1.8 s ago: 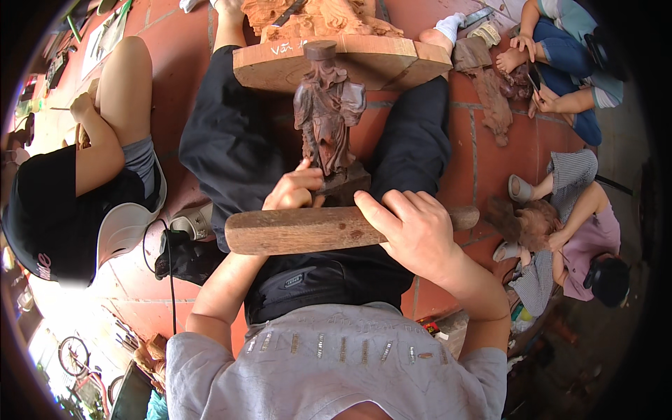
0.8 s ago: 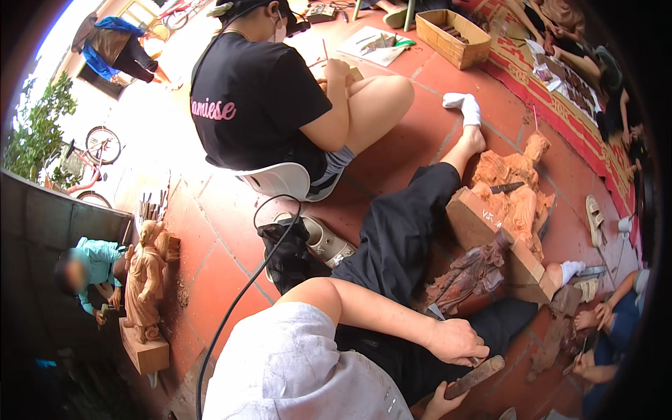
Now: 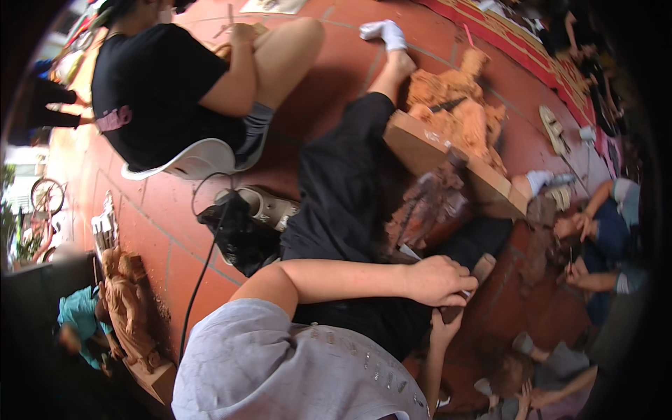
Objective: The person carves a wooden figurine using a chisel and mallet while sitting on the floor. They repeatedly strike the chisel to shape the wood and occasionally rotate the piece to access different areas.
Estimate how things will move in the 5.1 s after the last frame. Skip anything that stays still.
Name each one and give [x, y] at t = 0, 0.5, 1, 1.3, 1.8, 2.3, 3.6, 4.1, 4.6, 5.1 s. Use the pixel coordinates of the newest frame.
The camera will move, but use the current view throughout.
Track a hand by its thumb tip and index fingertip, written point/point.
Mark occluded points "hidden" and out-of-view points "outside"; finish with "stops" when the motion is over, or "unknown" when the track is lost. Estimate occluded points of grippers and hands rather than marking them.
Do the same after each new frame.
wooden club mallet: [469, 287] [462, 293] [475, 320] [463, 293] [464, 307] [477, 301] [461, 297] [449, 251] [451, 251] [467, 257]
wood-handled chisel: [433, 272] [438, 247] [440, 241] [440, 239] [440, 254] [446, 238] [431, 250] [410, 283] [427, 277] [445, 290]
left hand: [461, 307]/[466, 288] [469, 283]/[460, 268] [468, 251]/[459, 253] [471, 251]/[462, 251] [471, 275]/[461, 270] [478, 251]/[469, 250] [469, 264]/[457, 259] [427, 304]/[425, 292] [447, 294]/[450, 280] [460, 314]/[472, 294]
right hand: [435, 309]/[450, 300] [431, 311]/[445, 305] [439, 316]/[455, 311] [438, 311]/[452, 307] [430, 318]/[444, 316] [439, 313]/[455, 306] [426, 317]/[443, 306] [442, 273]/[456, 241] [448, 273]/[462, 253] [407, 289]/[426, 262]

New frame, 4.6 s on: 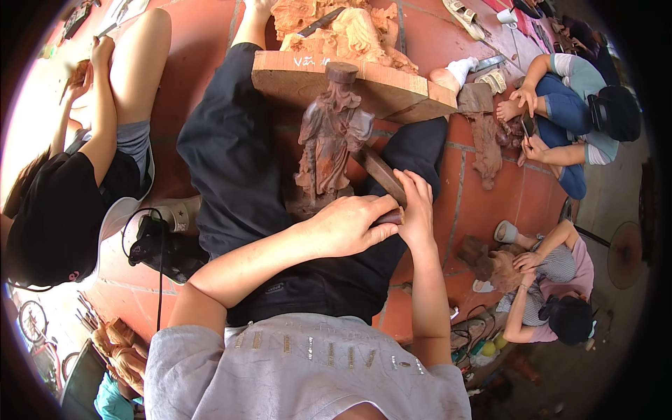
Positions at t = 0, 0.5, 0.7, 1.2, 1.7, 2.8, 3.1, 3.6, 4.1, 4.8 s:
wooden club mallet: [383, 175] [399, 181] [399, 181] hidden hidden [422, 172] [438, 296] [369, 249] [375, 266] [374, 255]
wood-handled chisel: [362, 217] [387, 228] [413, 201] [400, 161] [389, 168] [337, 192] [334, 186] [333, 199] [339, 204] [337, 191]
left hand: [393, 228]/[391, 211] [415, 249]/[422, 221] [392, 185]/[385, 129] [350, 143]/[307, 94] [340, 144]/[306, 96] [360, 245]/[342, 230] [359, 237]/[339, 225] [362, 231]/[340, 219] [366, 243]/[346, 232] [365, 223]/[346, 216]
right hand: [392, 198]/[399, 171] [349, 236]/[358, 198] [383, 195]/[389, 167] [380, 162]/[385, 144] [365, 163]/[367, 151] [412, 230]/[421, 214] [410, 233]/[425, 233] [416, 226]/[423, 225] [411, 234]/[420, 235] [417, 231]/[424, 233]

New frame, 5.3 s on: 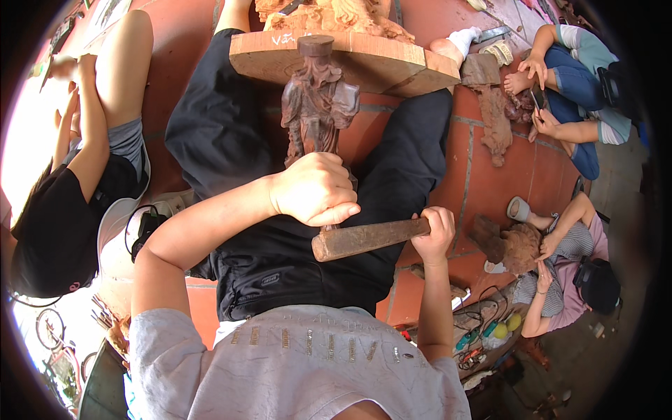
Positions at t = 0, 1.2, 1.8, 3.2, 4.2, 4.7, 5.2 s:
wooden club mallet: [373, 236] [363, 237] [370, 252] [376, 269] [363, 263] [366, 237] [371, 249]
wood-handled chisel: [321, 178] [315, 182] [329, 178] [324, 178] [318, 180] [315, 184] [315, 194]
left hand: [353, 213]/[333, 204] [346, 209]/[327, 201] [363, 214]/[340, 205] [358, 211]/[333, 202] [348, 212]/[328, 203] [346, 197]/[325, 195] [344, 215]/[324, 210]

